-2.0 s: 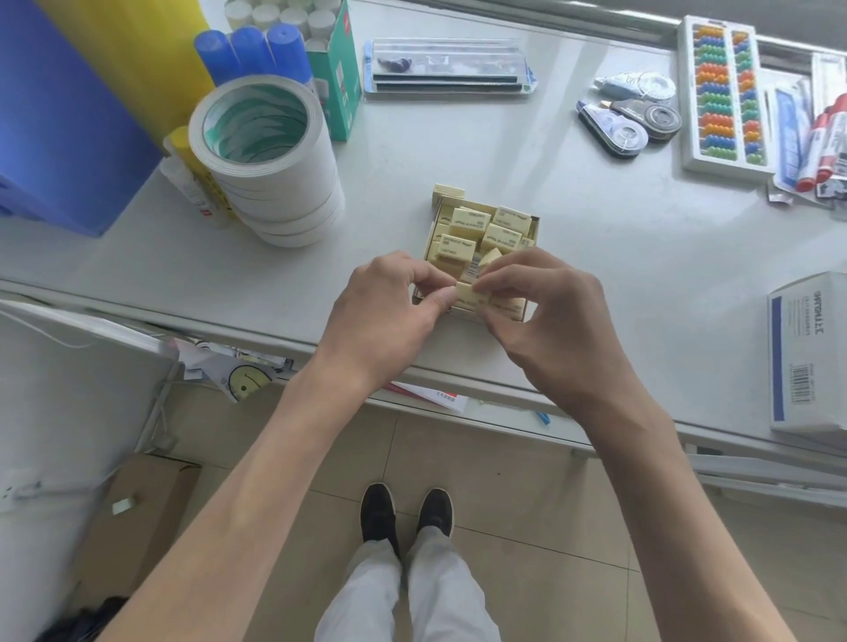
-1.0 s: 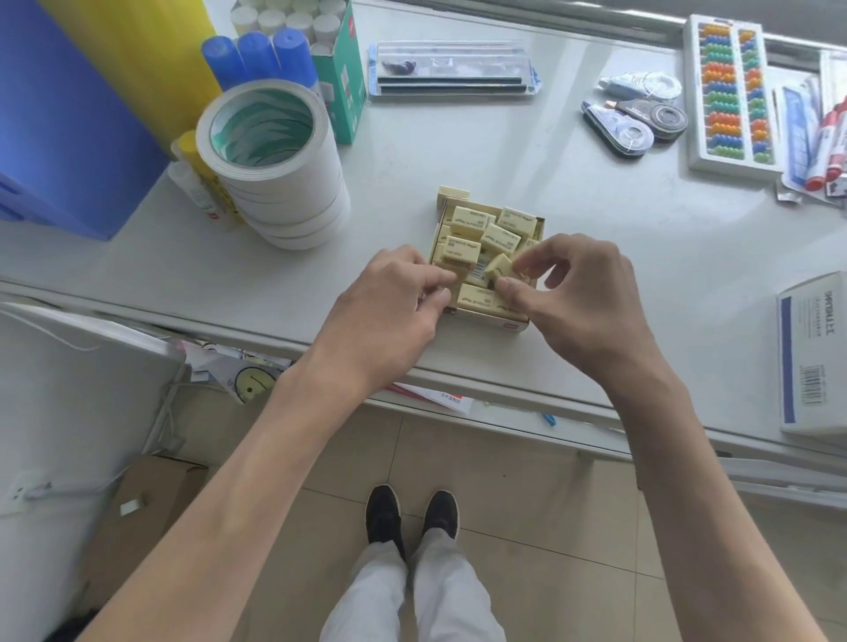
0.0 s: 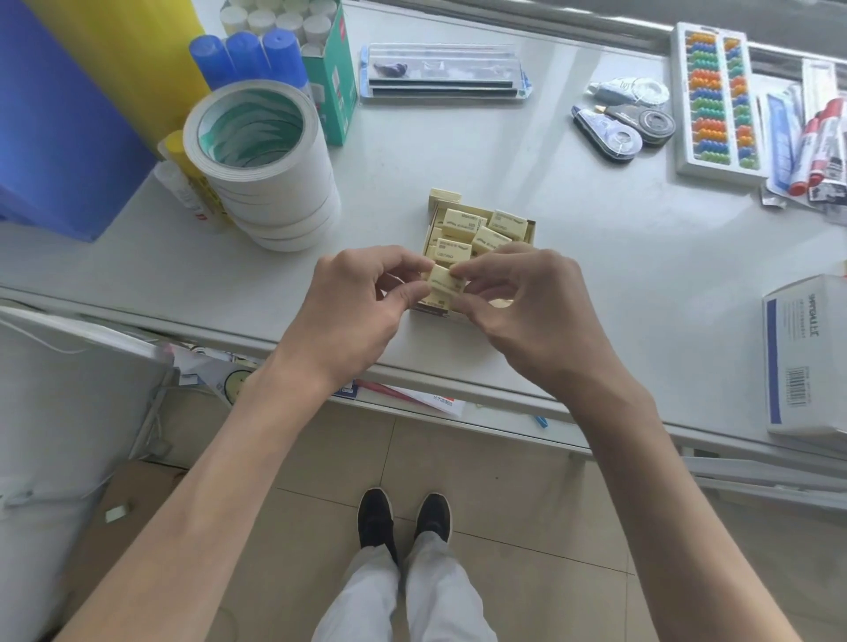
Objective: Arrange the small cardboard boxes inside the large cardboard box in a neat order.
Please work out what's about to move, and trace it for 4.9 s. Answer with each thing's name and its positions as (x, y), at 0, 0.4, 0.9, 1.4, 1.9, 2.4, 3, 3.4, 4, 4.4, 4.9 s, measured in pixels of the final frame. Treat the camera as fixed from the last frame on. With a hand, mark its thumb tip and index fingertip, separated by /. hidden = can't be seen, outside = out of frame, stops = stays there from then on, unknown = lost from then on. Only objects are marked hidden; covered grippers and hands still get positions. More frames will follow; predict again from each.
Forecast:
small yellow cardboard box: (453, 252) (453, 252) (453, 252) (453, 253) (442, 291) (439, 290) hidden hidden (438, 287) (441, 253) (440, 253)
small yellow cardboard box: (491, 240) (491, 240) (491, 240) (491, 240) (490, 242) (487, 249) (507, 281) (504, 284) stops
left hand: (428, 287)/(436, 265) (416, 293)/(421, 281) (423, 281)/(423, 280) (448, 252)/(450, 228) (437, 291)/(442, 273) (437, 292)/(449, 267) (483, 280)/(487, 269) (490, 276)/(495, 270) (456, 308)/(443, 263) (433, 258)/(428, 235) (434, 260)/(429, 236)
right hand: (455, 296)/(450, 269) (449, 301)/(442, 292) (448, 306)/(436, 300) (487, 275)/(487, 275) (494, 259)/(504, 239) (489, 253)/(499, 240) (510, 292)/(511, 273) (515, 279)/(510, 274) (508, 265)/(489, 258) (475, 277)/(464, 258) (456, 284)/(469, 260)

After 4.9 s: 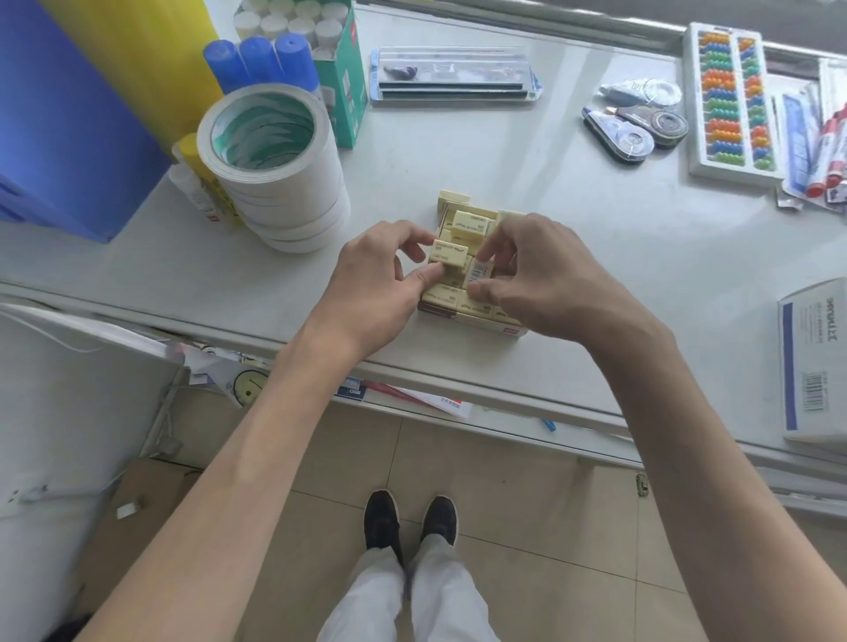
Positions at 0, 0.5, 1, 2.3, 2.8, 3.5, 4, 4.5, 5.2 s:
small yellow cardboard box: (449, 254) (451, 253) (451, 253) (451, 253) (451, 253) (451, 253) (451, 250) (454, 237) (457, 236)
small yellow cardboard box: (478, 273) (509, 260) (520, 280) (499, 270) (483, 279) stops
left hand: (442, 262)/(438, 237) (440, 269)/(431, 249) (455, 294)/(464, 279) (470, 292)/(465, 266) (470, 291)/(467, 263) (467, 287)/(465, 271) (465, 288)/(467, 272) (448, 249)/(442, 233) (451, 260)/(437, 248)
right hand: (464, 286)/(478, 262) (499, 266)/(502, 251) (520, 291)/(519, 270) (508, 281)/(498, 256) (488, 282)/(482, 266) (490, 286)/(486, 268) (473, 278)/(484, 269) (479, 280)/(480, 266) (472, 282)/(476, 265)

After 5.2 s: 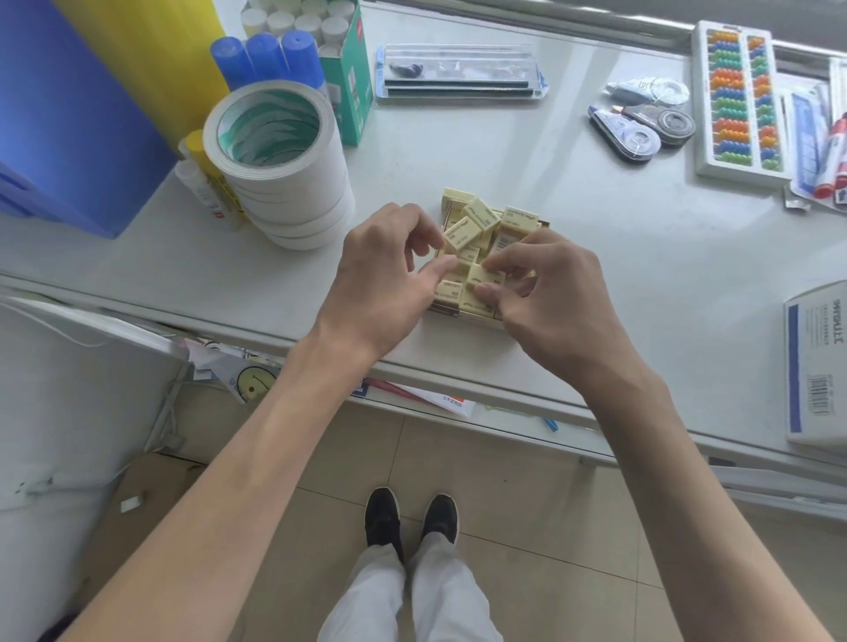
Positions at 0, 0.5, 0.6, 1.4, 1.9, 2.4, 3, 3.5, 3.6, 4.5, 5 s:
small yellow cardboard box: (462, 234) (462, 234) (462, 234) (467, 233) (458, 253) stops
small yellow cardboard box: (520, 221) (520, 221) (520, 221) (520, 221) (505, 242) (520, 243) (483, 266) (452, 272) stops
small yellow cardboard box: (482, 216) (482, 216) (482, 216) (482, 216) (482, 216) (482, 216) (482, 216) (482, 216) (482, 216) (480, 213) (488, 281)
left hand: (455, 259)/(441, 246) (466, 280)/(462, 280) (466, 283)/(462, 281) (487, 239)/(464, 216) (481, 266)/(469, 234) (445, 282)/(447, 274) (442, 285)/(443, 253) (443, 288)/(441, 257) (441, 287)/(440, 260) stops
right hand: (476, 281)/(480, 263) (487, 272)/(477, 263) (489, 269)/(476, 263) (521, 241)/(503, 247) (523, 219)/(508, 227) (534, 246)/(514, 219) (483, 263)/(485, 254) (464, 260)/(461, 248) (461, 262)/(459, 251) (476, 224)/(487, 202) (497, 291)/(492, 286)

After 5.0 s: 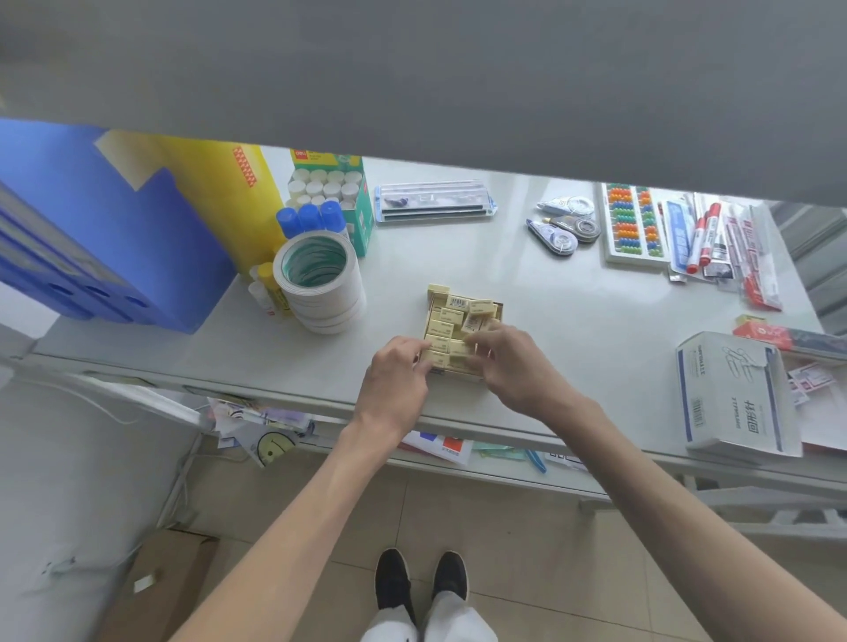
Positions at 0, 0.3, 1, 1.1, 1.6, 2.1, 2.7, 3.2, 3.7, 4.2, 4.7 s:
small yellow cardboard box: (441, 330) (441, 330) (435, 339) (434, 341) (429, 348) hidden hidden hidden hidden hidden hidden
small yellow cardboard box: (482, 310) (481, 308) (462, 322) (458, 323) (488, 330) (491, 327) (502, 328) (504, 334) (509, 332) (480, 351) hidden
left hand: (427, 357)/(429, 337) (424, 339)/(432, 327) (447, 331)/(454, 310) (444, 335)/(448, 315) (417, 357)/(420, 337) (467, 352)/(456, 330) (461, 305)/(452, 298) (484, 322)/(467, 304) (469, 317)/(466, 311) (441, 334)/(446, 323) (452, 314)/(446, 300)
right hand: (468, 355)/(466, 351) (496, 323)/(493, 309) (472, 335)/(474, 319) (473, 338)/(468, 320) (496, 329)/(497, 322) (497, 328)/(498, 318) (499, 327)/(504, 320) (505, 333)/(512, 326) (510, 334)/(515, 326) (477, 360)/(483, 349) (466, 328)/(473, 314)

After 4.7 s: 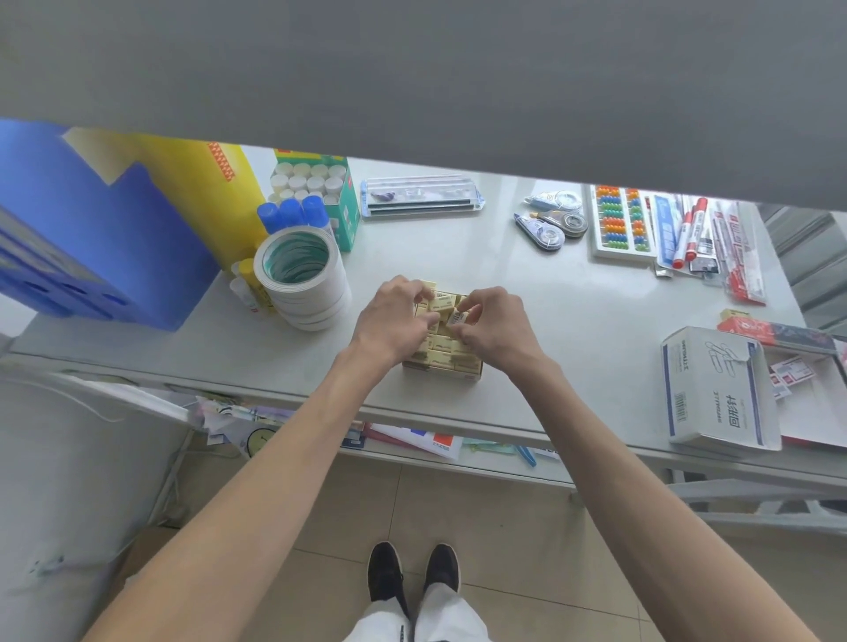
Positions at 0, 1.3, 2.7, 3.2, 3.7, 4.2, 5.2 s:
small yellow cardboard box: (455, 320) (437, 295) (441, 296) (441, 296) (441, 296) (441, 296) (454, 296)
small yellow cardboard box: hidden (416, 344) (444, 338) (471, 317) stops
left hand: (437, 310)/(431, 295) (401, 312)/(407, 302) (444, 331)/(440, 314) (468, 309)/(464, 296) (457, 310)/(462, 309) (418, 292)/(429, 294) (437, 302)/(439, 291)
right hand: (452, 324)/(459, 310) (441, 279)/(449, 285) (507, 324)/(480, 330) (484, 321)/(482, 311) (487, 317)/(483, 318) (487, 308)/(473, 293) (469, 294)/(467, 297)

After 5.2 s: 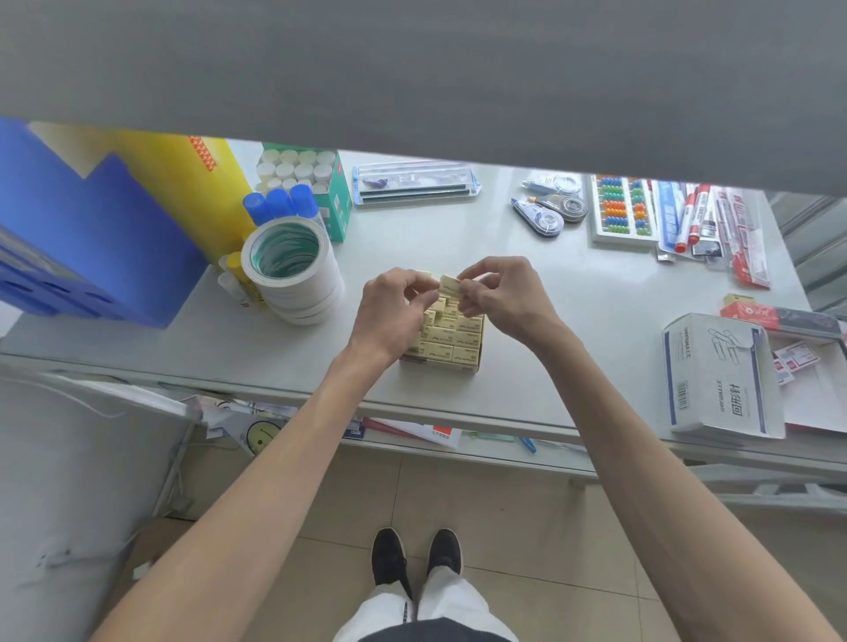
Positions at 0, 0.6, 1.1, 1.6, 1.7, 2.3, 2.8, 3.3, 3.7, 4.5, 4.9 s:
small yellow cardboard box: (450, 287) (472, 292) (471, 295) hidden hidden hidden hidden hidden hidden hidden hidden
small yellow cardboard box: (419, 279) (419, 279) (419, 279) (419, 279) (419, 279) (420, 279) (463, 290) (479, 293) (482, 293) (475, 291) (470, 298)
left hand: (432, 293)/(435, 282) (446, 297)/(456, 289) (441, 294)/(453, 284) (411, 314)/(401, 303) (418, 318)/(402, 302) (426, 331)/(407, 309) (420, 305)/(415, 288) (449, 281)/(426, 281) (433, 279)/(414, 269) (434, 290)/(419, 268) (425, 299)/(428, 291)
right hand: (465, 284)/(463, 288) (480, 296)/(482, 288) (491, 291)/(480, 295) (458, 303)/(439, 293) (460, 300)/(434, 284) (418, 271)/(421, 281) (468, 276)/(468, 285) (488, 291)/(480, 285) stops

